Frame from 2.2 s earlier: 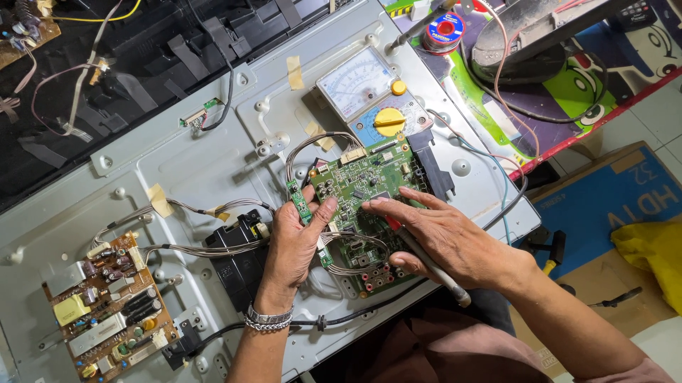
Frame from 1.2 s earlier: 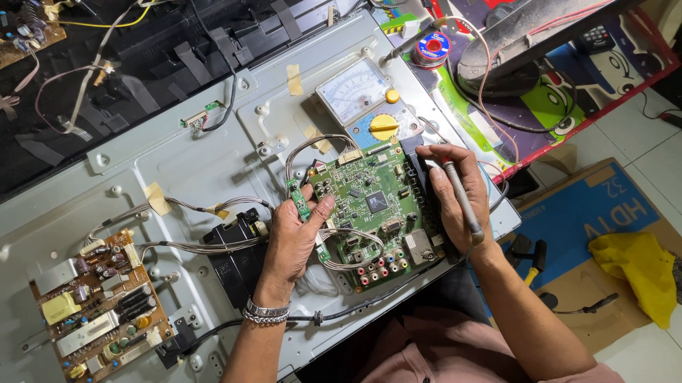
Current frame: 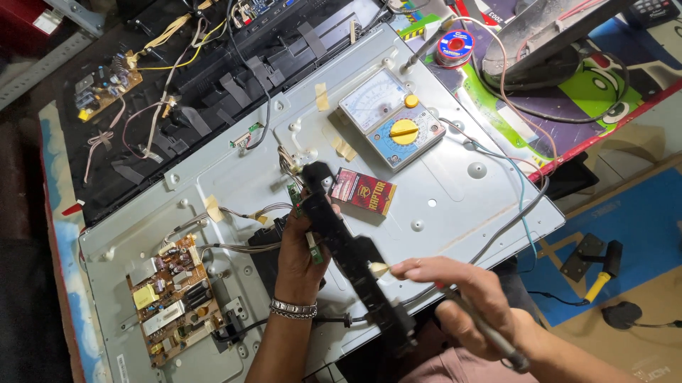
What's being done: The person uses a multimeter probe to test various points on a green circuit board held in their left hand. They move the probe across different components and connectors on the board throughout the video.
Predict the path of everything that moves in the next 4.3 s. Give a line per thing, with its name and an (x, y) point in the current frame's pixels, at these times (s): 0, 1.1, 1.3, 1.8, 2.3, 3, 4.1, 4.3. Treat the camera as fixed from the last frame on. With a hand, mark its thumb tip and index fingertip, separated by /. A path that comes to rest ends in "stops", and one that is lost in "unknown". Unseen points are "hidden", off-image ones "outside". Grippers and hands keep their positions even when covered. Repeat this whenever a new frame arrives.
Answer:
green main circuit board: (354, 255) (273, 265) (274, 265) (274, 266) (276, 265) (319, 249) (395, 207) (395, 206)
grey multimeter probe with red tip: (482, 324) (362, 367) (364, 367) (365, 366) (369, 363) (452, 375) (485, 219) (487, 213)
left hand: (306, 207)/(315, 185) (276, 201)/(324, 177) (288, 195)/(325, 176) (289, 194)/(323, 177) (255, 207)/(298, 182) (304, 197)/(327, 174) (340, 197)/(342, 189) (343, 198)/(344, 189)
right hand: (442, 305)/(411, 275) (329, 354)/(299, 333) (329, 354)/(300, 334) (330, 353)/(301, 333) (332, 351)/(304, 331) (416, 337)/(382, 297) (457, 178)/(453, 151) (459, 176)/(454, 148)

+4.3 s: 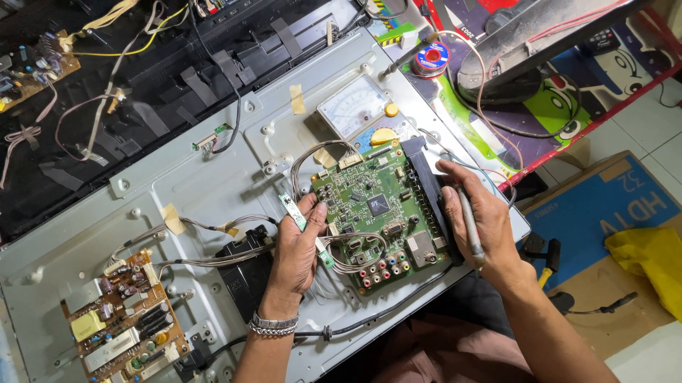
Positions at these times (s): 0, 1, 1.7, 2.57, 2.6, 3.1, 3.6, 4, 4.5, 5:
green main circuit board: (377, 215) (364, 224) stops
grey multimeter probe with red tip: (469, 224) (457, 241) (442, 210) (435, 213) (436, 215) (446, 230) (443, 220) (444, 218) (446, 224) (445, 223)
left hand: (323, 206)/(322, 196) (313, 210)/(320, 205) (311, 211)/(319, 208) (308, 214)/(307, 205) (306, 214)/(309, 206) (312, 210)/(323, 207) (312, 215)/(315, 205) (313, 214)/(318, 206) (312, 217)/(316, 207) (313, 217)/(312, 205)
right hand: (443, 187)/(438, 159) (431, 211)/(420, 183) (410, 175)/(399, 159) (405, 176)/(391, 163) (407, 174)/(395, 159) (407, 208)/(416, 175) (405, 199)/(412, 172) (405, 199)/(415, 169) (406, 200)/(414, 177) (406, 200)/(414, 178)

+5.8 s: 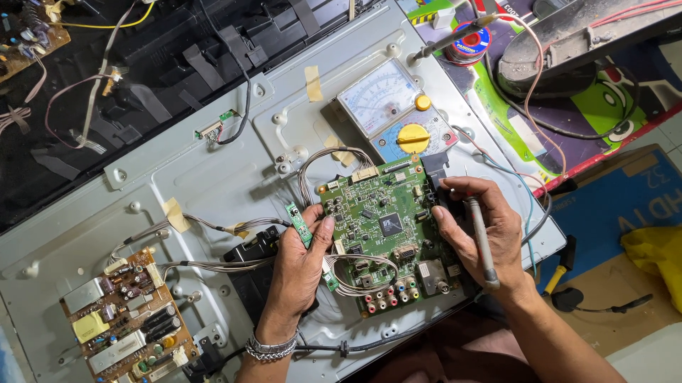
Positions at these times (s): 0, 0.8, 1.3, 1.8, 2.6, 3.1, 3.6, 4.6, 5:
grey multimeter probe with red tip: (482, 240) (437, 226) stops
right hand: (439, 210)/(448, 184) (391, 199)/(388, 184) (397, 202)/(391, 191) (397, 202)/(391, 193) (393, 203)/(386, 193) stops

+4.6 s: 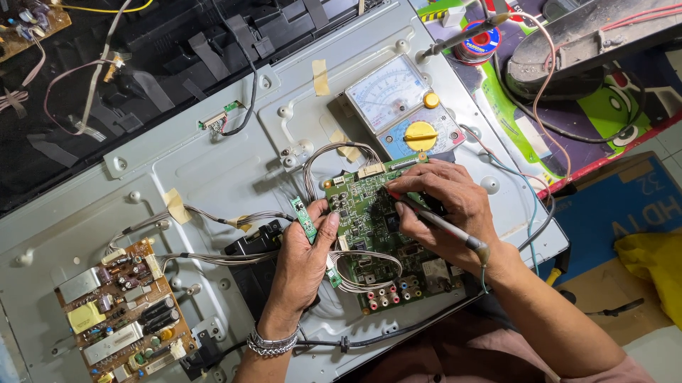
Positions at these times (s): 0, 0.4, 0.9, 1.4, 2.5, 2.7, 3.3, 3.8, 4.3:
grey multimeter probe with red tip: (442, 222) (443, 222) (441, 221) (438, 221) (429, 244) (426, 244) (428, 261) stops
right hand: (398, 202)/(393, 191) (398, 201)/(392, 190) (399, 200)/(392, 189) (398, 202)/(391, 191) (387, 235)/(374, 227) (382, 236)/(372, 219) (373, 243)/(369, 237) stops

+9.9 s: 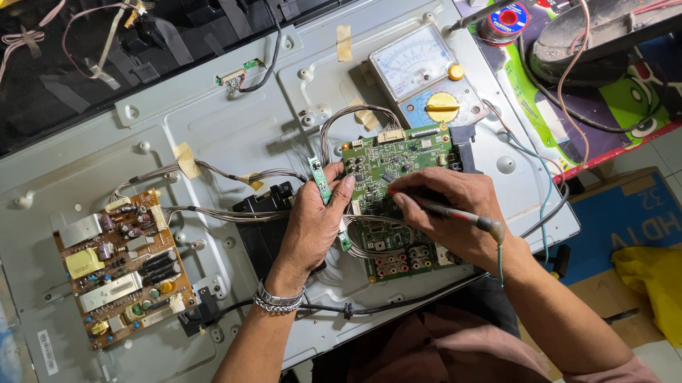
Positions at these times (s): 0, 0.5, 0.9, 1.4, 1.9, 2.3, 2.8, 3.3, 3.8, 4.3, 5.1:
grey multimeter probe with red tip: (447, 210) (447, 209) (443, 210) (442, 210) (441, 208) (441, 208) (438, 208) (437, 207) (435, 201) stops
right hand: (397, 190)/(392, 187) (397, 189)/(391, 184) (393, 190)/(389, 185) (391, 189)/(387, 186) (391, 190)/(385, 185) (392, 189)/(386, 185) (389, 189)/(382, 185) (388, 189)/(381, 184) (387, 183)/(378, 177) (387, 182)/(378, 176) (385, 177)/(377, 172)

